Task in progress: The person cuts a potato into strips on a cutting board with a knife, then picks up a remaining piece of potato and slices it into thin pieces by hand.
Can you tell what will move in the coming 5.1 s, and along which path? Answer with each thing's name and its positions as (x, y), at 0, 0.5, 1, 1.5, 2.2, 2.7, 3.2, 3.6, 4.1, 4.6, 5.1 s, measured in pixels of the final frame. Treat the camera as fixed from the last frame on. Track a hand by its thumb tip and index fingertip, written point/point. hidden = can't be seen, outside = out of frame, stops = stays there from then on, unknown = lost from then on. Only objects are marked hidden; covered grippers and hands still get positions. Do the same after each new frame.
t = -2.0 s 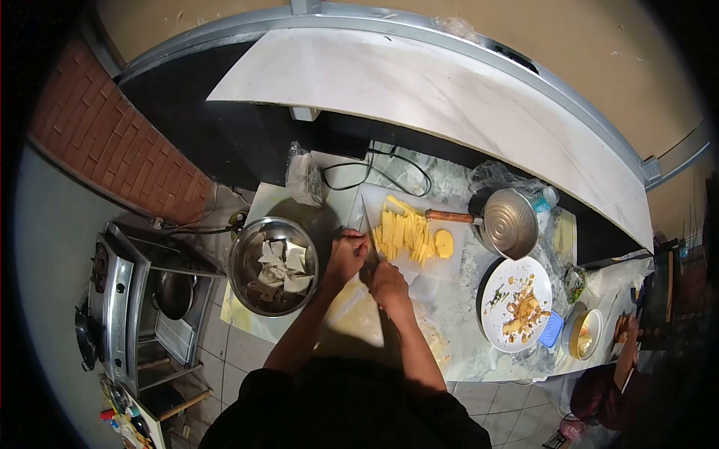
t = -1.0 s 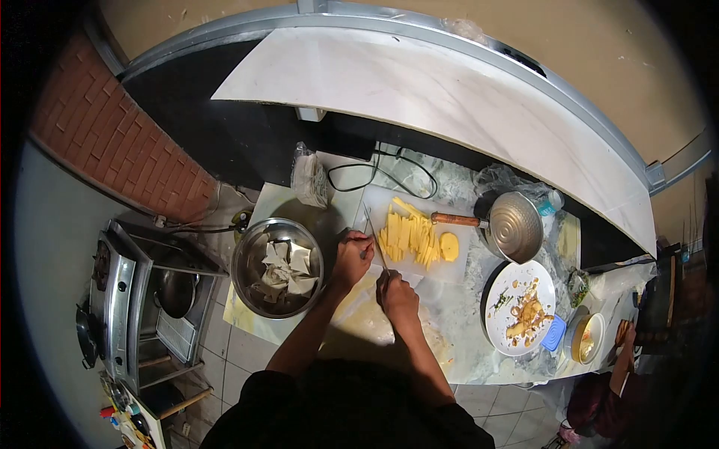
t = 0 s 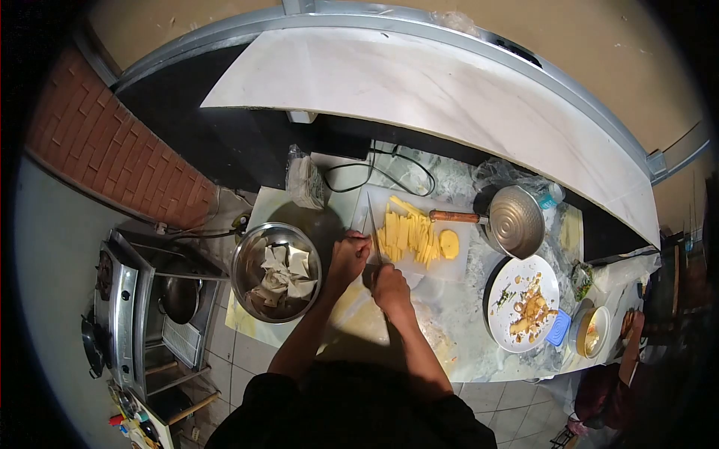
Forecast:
kitchen knife: (375, 238) (374, 237) (374, 239) (374, 241) (375, 242) (375, 245) (377, 245) (398, 240) (395, 227) (401, 229) (406, 230)
left hand: (368, 243)/(367, 241) (369, 245)/(371, 240) (368, 245)/(370, 241) (368, 244)/(369, 239) (369, 246)/(371, 237) (371, 249)/(370, 235) (369, 248)/(368, 234) (373, 242)/(372, 229) (396, 242)/(383, 223) (402, 228)/(389, 221) (403, 230)/(393, 217)
right hand: (373, 273)/(384, 274) (374, 274)/(383, 275) (372, 279)/(383, 279) (372, 274)/(383, 278) (372, 278)/(383, 279) (377, 282)/(389, 285) (378, 279)/(386, 276) (399, 272)/(405, 277) (395, 269)/(406, 266) (405, 270)/(416, 268) (409, 270)/(420, 266)

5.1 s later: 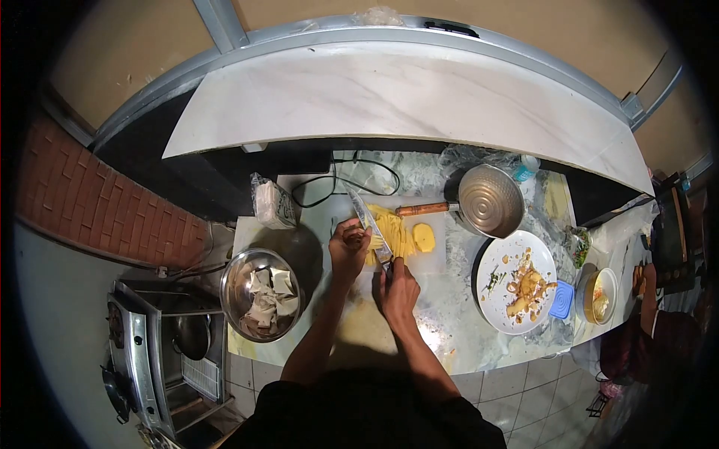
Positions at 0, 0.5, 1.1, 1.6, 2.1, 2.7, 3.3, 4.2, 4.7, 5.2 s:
kitchen knife: (373, 232) (385, 228) (409, 234) (441, 252) (454, 252) (444, 258) (347, 257) (356, 253) (352, 251) (349, 251)
rounded peeled potato piece: (424, 237) (424, 237) (424, 237) (424, 238) (426, 239) (398, 246) (330, 258) (343, 254) stops
left hand: (371, 233)/(359, 222) (364, 234)/(361, 225) (358, 231)/(356, 221) (420, 255)/(421, 232) (424, 249)/(423, 225) (394, 243)/(391, 232) (322, 261)/(320, 245) (350, 268)/(335, 240) (346, 262)/(339, 241) (346, 264)/(344, 244)
right hand: (384, 271)/(394, 266) (393, 268)/(403, 259) (420, 272)/(429, 269) (443, 291)/(452, 291) (450, 297)/(458, 297) (442, 297)/(449, 301) (356, 291)/(361, 291) (364, 289)/(366, 282) (360, 288)/(364, 282) (356, 299)/(363, 281)

